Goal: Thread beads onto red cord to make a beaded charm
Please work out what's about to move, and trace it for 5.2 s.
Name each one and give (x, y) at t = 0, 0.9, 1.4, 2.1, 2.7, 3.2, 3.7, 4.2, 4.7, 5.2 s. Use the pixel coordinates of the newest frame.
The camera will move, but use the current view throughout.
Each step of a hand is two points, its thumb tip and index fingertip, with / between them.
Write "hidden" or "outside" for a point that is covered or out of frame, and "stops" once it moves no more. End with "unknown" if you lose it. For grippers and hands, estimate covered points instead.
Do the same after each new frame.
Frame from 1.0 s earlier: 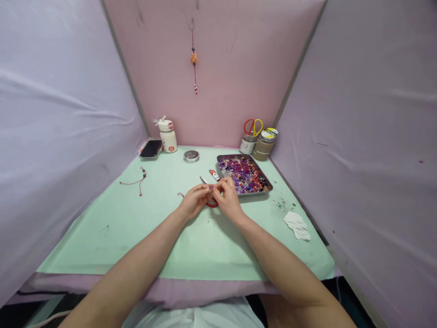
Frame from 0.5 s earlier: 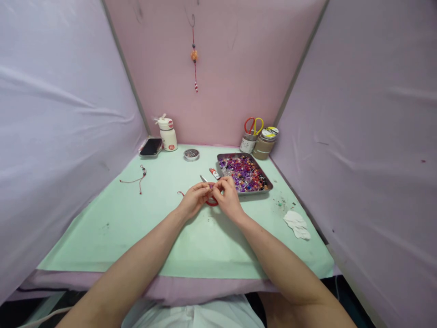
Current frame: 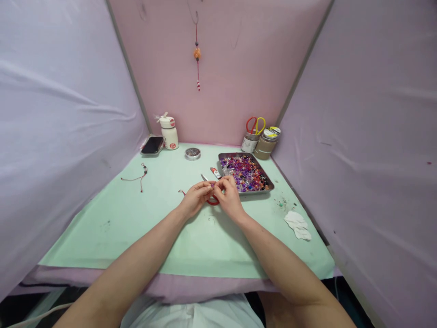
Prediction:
left hand: (213, 187)/(212, 189) (212, 187)/(210, 189) (213, 187)/(212, 190) (213, 186)/(211, 189) (213, 187)/(212, 189) (212, 186)/(212, 188) (206, 182)/(205, 183) (214, 189)/(216, 189) (213, 186)/(216, 189) (216, 190)/(216, 191)

